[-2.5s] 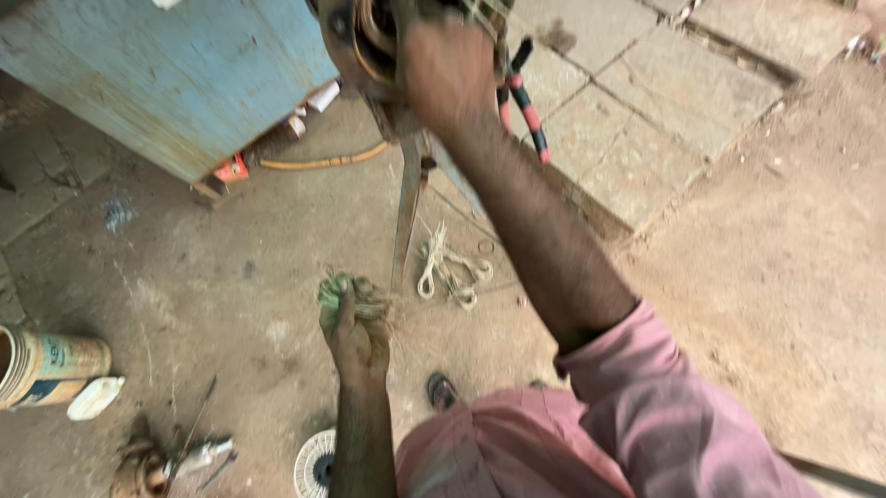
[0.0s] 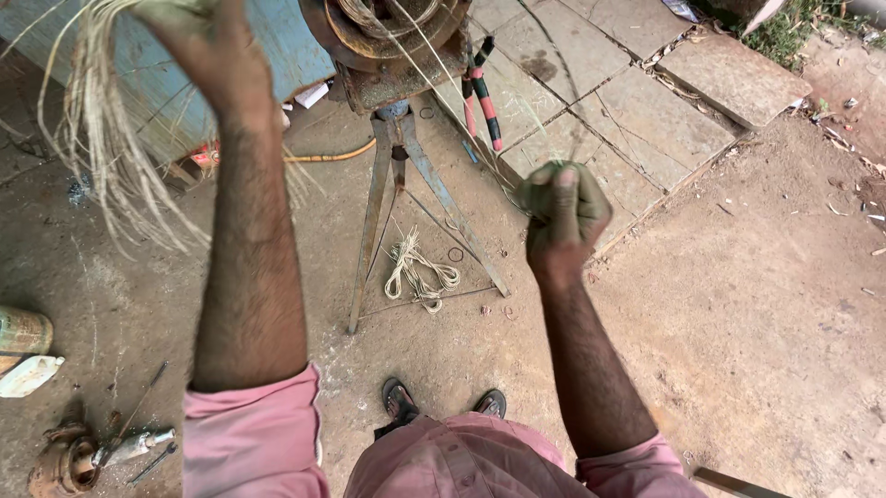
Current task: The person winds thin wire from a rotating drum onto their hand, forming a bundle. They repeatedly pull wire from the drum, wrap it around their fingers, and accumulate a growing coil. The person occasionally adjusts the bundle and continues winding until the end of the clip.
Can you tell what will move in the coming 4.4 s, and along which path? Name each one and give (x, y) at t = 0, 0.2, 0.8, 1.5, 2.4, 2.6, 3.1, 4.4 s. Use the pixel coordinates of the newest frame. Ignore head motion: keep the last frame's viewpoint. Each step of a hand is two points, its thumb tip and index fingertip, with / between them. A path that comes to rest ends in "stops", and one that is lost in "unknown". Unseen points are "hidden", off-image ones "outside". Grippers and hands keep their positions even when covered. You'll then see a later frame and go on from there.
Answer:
bundle of pale green wire: hidden (120, 117) (254, 269) (237, 311) (247, 304) (248, 305) (250, 307) (330, 302)
few loose wire strands: (533, 111) (595, 169) (648, 329) (520, 299) (507, 284) (511, 290) (536, 296) hidden
right hand: (565, 171)/(535, 181) (621, 223)/(589, 230) (654, 424)/(628, 392) (451, 417)/(461, 389) (461, 430)/(459, 409) (464, 451)/(454, 428) (530, 431)/(504, 422) (347, 309)/(353, 291)

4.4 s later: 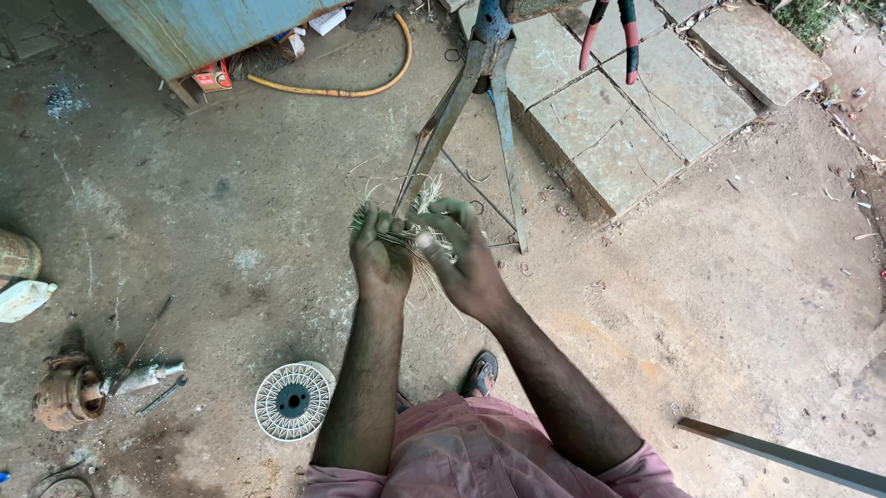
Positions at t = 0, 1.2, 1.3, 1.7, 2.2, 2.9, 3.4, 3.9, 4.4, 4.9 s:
bundle of pale green wire: (399, 238) (422, 317) (419, 323) (435, 292) (430, 264) (390, 250) (414, 236) (457, 228) (625, 403) (576, 366)
left hand: (365, 204)/(378, 211) (352, 206)/(355, 196) (339, 197)/(338, 191) (456, 235)/(447, 203) (427, 185)/(412, 151) (359, 169)/(351, 154) (393, 189)/(384, 176) (439, 207)/(430, 188) (342, 376)/(338, 381) (348, 416)/(346, 420)
right hand: (427, 245)/(423, 229) (467, 242)/(461, 253) (475, 246)/(463, 258) (451, 280)/(441, 279) (462, 328)/(413, 248) (504, 254)/(424, 255) (466, 308)/(426, 266) (501, 287)/(485, 245) (609, 398)/(617, 396) (560, 370)/(572, 355)

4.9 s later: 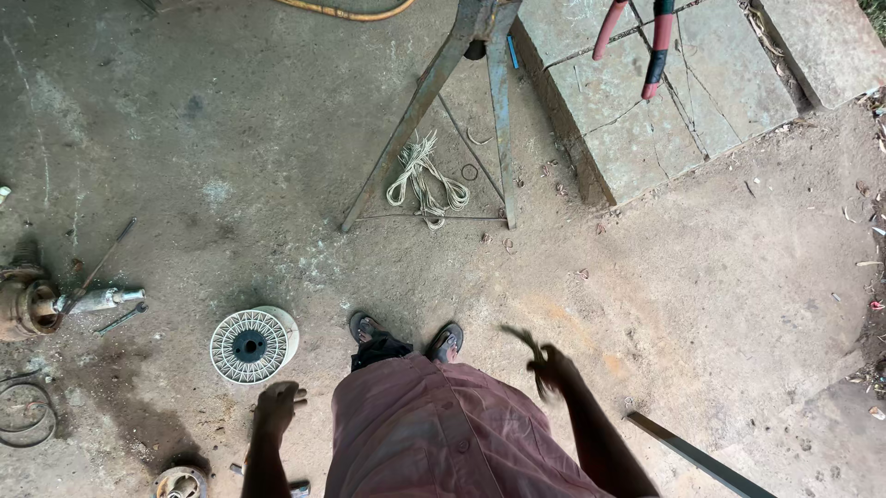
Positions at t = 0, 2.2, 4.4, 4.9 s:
left hand: (298, 376)/(298, 378) outside unknown
right hand: (519, 362)/(536, 347) outside outside outside

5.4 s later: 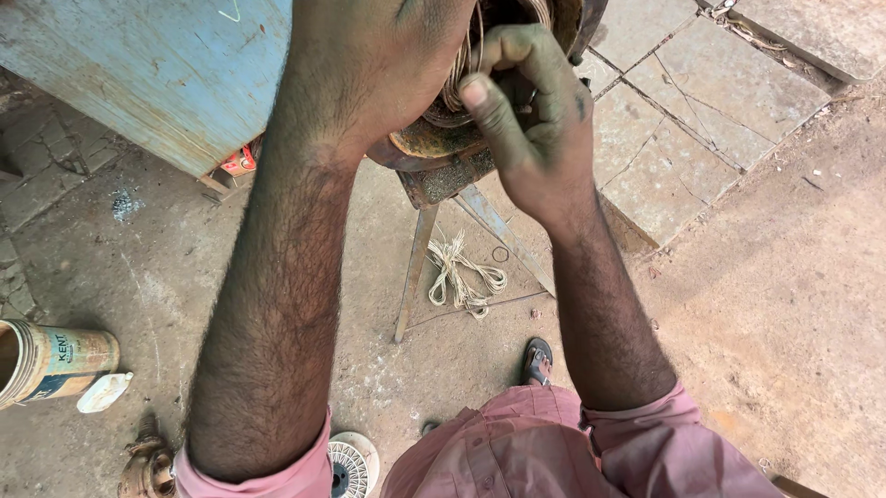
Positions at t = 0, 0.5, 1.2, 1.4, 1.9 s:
right hand: (462, 76)/(479, 78) (451, 99)/(487, 110) (486, 67)/(496, 62) (449, 99)/(480, 65) (462, 97)/(477, 73)

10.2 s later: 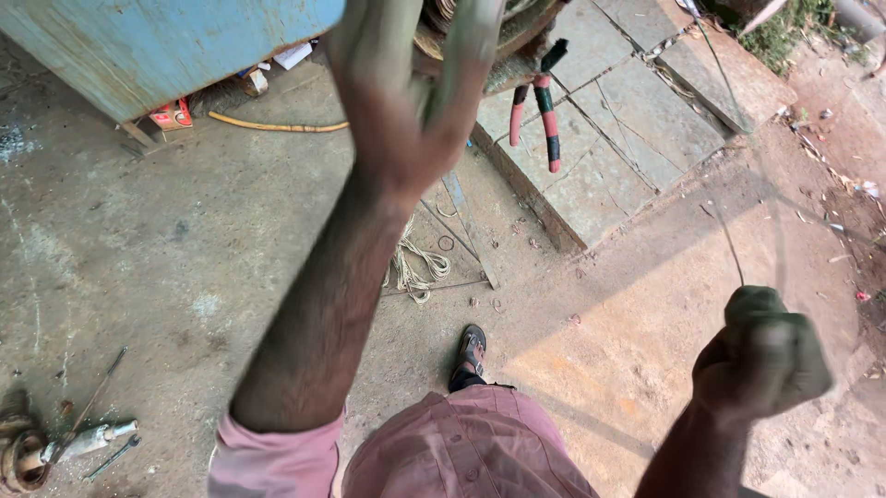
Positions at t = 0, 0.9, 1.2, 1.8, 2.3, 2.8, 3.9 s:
single thin wire strand: (737, 263) outside hidden hidden hidden (296, 441) (203, 261)
left hand: outside (406, 450)/(419, 397) (392, 463)/(408, 402) (404, 405)/(413, 352) (395, 408)/(414, 351) (383, 389)/(392, 346) (237, 280)/(272, 267)
right hand: (769, 314)/(735, 338) (373, 456)/(362, 422) (362, 449)/(353, 420) (361, 394)/(360, 368) (357, 395)/(359, 368) (341, 426)/(335, 386) (403, 212)/(401, 186)

